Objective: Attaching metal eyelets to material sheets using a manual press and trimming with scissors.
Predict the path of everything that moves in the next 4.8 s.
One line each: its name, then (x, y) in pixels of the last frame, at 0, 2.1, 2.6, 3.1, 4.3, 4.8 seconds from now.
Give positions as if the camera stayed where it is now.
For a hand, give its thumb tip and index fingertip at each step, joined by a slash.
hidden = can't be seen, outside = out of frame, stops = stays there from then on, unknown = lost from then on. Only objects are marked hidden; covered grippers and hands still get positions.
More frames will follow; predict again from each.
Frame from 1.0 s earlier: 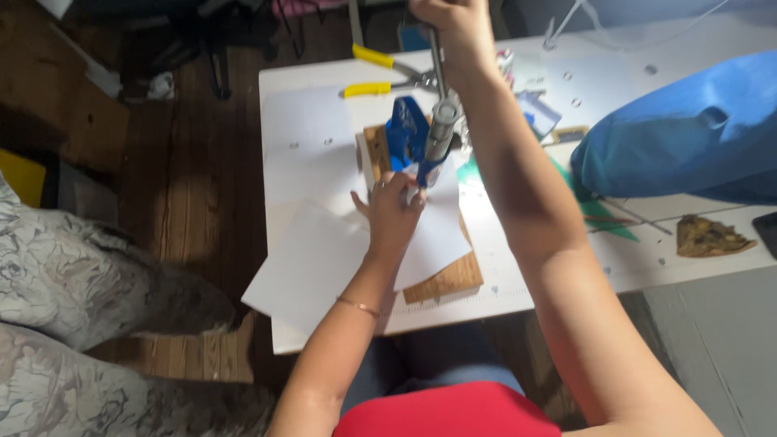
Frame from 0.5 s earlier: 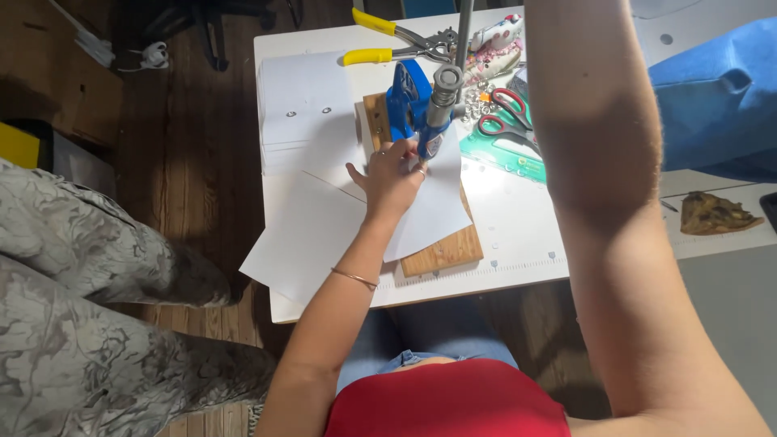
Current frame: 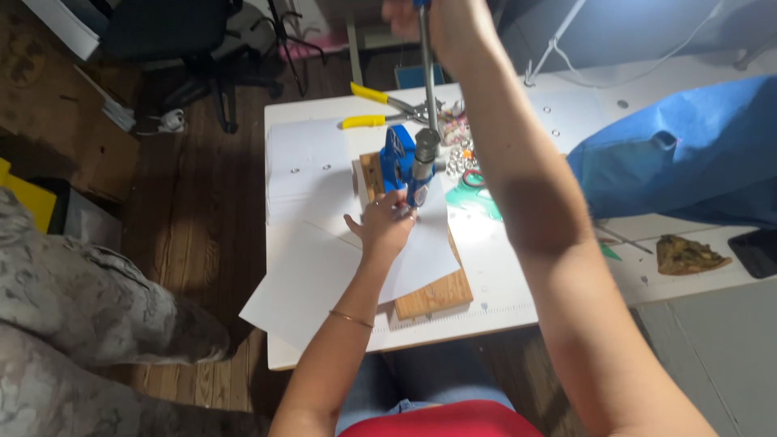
eyelet press lever with blue grip: (427, 55) (483, 144) (487, 174) (483, 195) (429, 118) (429, 118)
white sheet with two eyelets: (420, 243) (420, 251) (420, 249) (420, 249) (419, 250) (413, 279)
left hand: (411, 214)/(410, 205) (410, 220)/(408, 208) (417, 219)/(411, 210) (422, 222)/(411, 209) (378, 238)/(372, 217) (395, 273)/(390, 267)
right hand: outside (528, 83)/(517, 128) (576, 165)/(533, 196) (561, 273)/(534, 288) (441, 231)/(439, 203) (458, 271)/(451, 242)

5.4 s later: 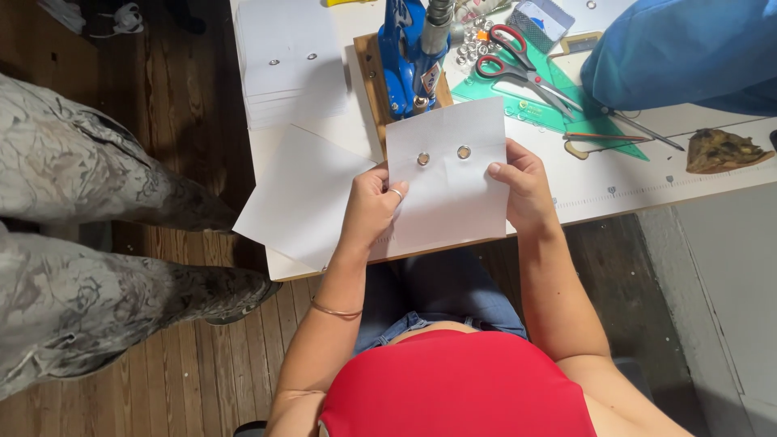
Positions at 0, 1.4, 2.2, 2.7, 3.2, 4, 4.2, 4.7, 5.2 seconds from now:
white sheet with two eyelets: (446, 176) outside (289, 53) stops
red and black scissors: (532, 76) (532, 76) (532, 76) (532, 76) (532, 76) (532, 76) (532, 76) (532, 76) (564, 69)
green triangular ruler: (543, 101) (543, 101) (543, 101) (543, 101) (560, 104) (557, 106) (555, 106) (556, 107) (568, 108)
left hand: (403, 186)/(410, 183) outside (317, 87)/(321, 77) (336, 111)/(343, 100) (474, 86)/(470, 70) (478, 89)/(490, 86) (475, 85)/(480, 85) (472, 89)/(475, 90) (465, 90)/(471, 95)
right hand: (485, 166)/(481, 143) (499, 161)/(495, 149) (494, 125)/(504, 98) (531, 123)/(541, 94) (538, 131)/(543, 117) (544, 132)/(549, 120) (543, 132)/(549, 121) (545, 132)/(555, 116) (584, 109)/(595, 91)

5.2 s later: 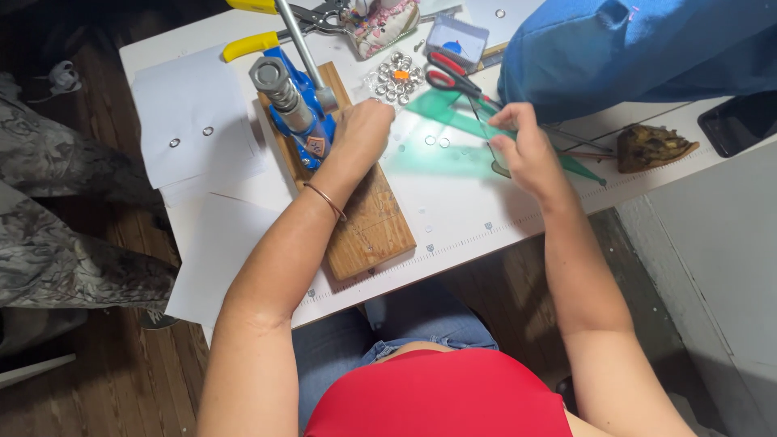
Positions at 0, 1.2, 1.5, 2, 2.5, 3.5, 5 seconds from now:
plain white sheet: (223, 252) (223, 252) (223, 252) (223, 252) (225, 269) (293, 217) (333, 227)
green triangular ruler: (480, 134) (458, 118) stops
left hand: (376, 129)/(385, 132) (395, 182)/(412, 168) (385, 189)/(407, 177) (359, 245)/(390, 228) (199, 279)/(163, 258) (288, 284)/(279, 264) (324, 224)/(322, 216)
right hand: (491, 136)/(498, 117) (481, 147)/(478, 144) (477, 181)/(465, 177) (445, 193)/(447, 183) (445, 194)/(450, 191) (362, 240)/(375, 201) (369, 220)/(392, 202)

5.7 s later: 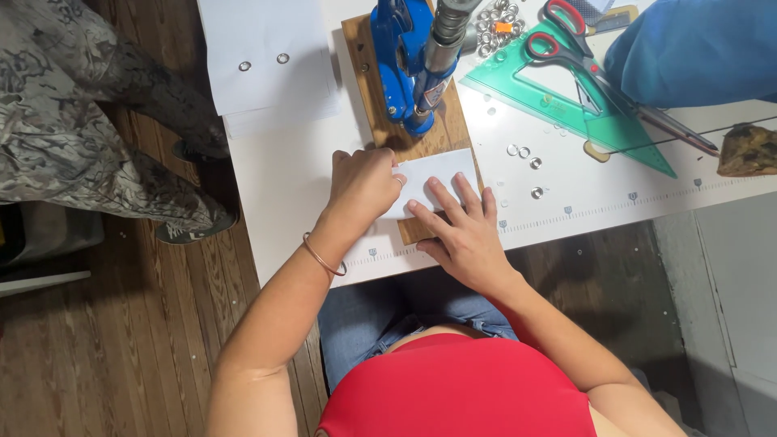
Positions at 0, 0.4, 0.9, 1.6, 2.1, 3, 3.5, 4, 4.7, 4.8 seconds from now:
plain white sheet: (410, 185) (411, 184) (409, 184) (398, 191) (401, 191) (406, 187) (410, 188) (402, 222) (412, 244) (411, 240)
left hand: (398, 177)/(392, 172) (400, 174)/(392, 170) (395, 176)/(386, 168) (371, 191)/(361, 188) (357, 195)/(347, 168) (417, 203)/(439, 203) (434, 216)/(433, 210) (429, 247)/(425, 245) (413, 210)/(408, 214) (413, 209)/(408, 214)
right hand: (421, 245)/(408, 204) (419, 247)/(411, 203) (419, 249)/(408, 200) (420, 250)/(408, 203) (421, 251)/(406, 206) (432, 248)/(419, 215) (484, 226)/(473, 201) (462, 239)/(467, 227) (463, 236)/(462, 223) (466, 235)/(465, 217)

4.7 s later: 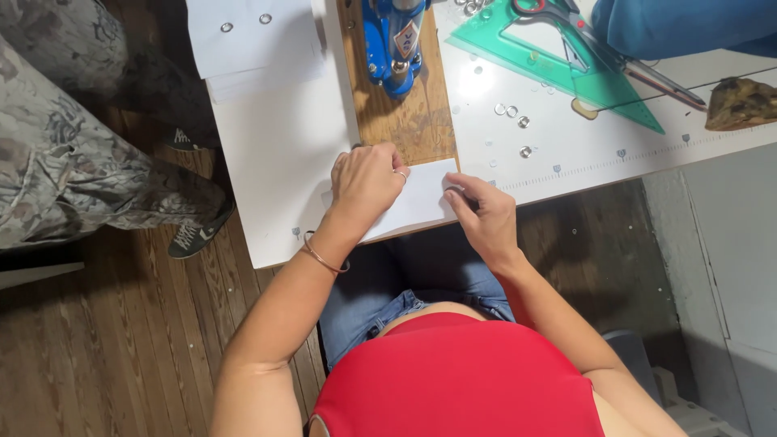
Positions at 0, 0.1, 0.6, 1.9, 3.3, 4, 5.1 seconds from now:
red and black scissors: (577, 21) (577, 21) (577, 21) (577, 21) (576, 30) (601, 75) (478, 182)
left hand: (399, 167)/(394, 172) (398, 167)/(394, 173) (397, 164)/(395, 169) (399, 167)/(399, 163) (403, 200)/(415, 178) (402, 201)/(412, 180) (405, 192)/(406, 187)
right hand: (449, 189)/(447, 177) (452, 189)/(450, 171) (455, 185)/(451, 159) (455, 185)/(452, 162) (593, 63)/(602, 34) (560, 88)/(560, 76) (438, 179)/(440, 169)

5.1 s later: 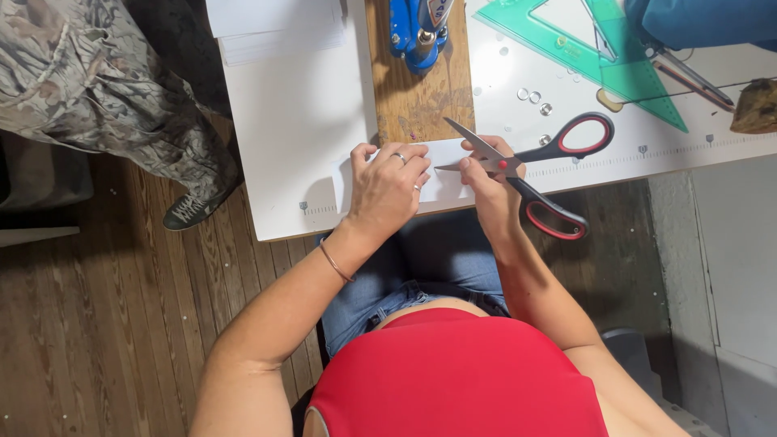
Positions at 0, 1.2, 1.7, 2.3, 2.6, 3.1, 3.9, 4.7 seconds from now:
red and black scissors: (504, 164) (499, 162) (498, 158) (496, 161) (484, 162) (494, 156) (476, 160) (477, 151)
left hand: (426, 171)/(426, 165) (428, 180)/(423, 163) (417, 162)/(411, 148) (422, 153)/(424, 140) (466, 129)/(469, 106) (511, 157)/(519, 151) (411, 161)/(406, 133) (426, 149)/(427, 150)
right hand: (462, 159)/(464, 149) (459, 154)/(473, 162) (459, 151)/(474, 157) (454, 154)/(468, 159) (454, 156)/(463, 157) (529, 122)/(515, 102) (563, 100)/(512, 103) (556, 85)/(516, 100)

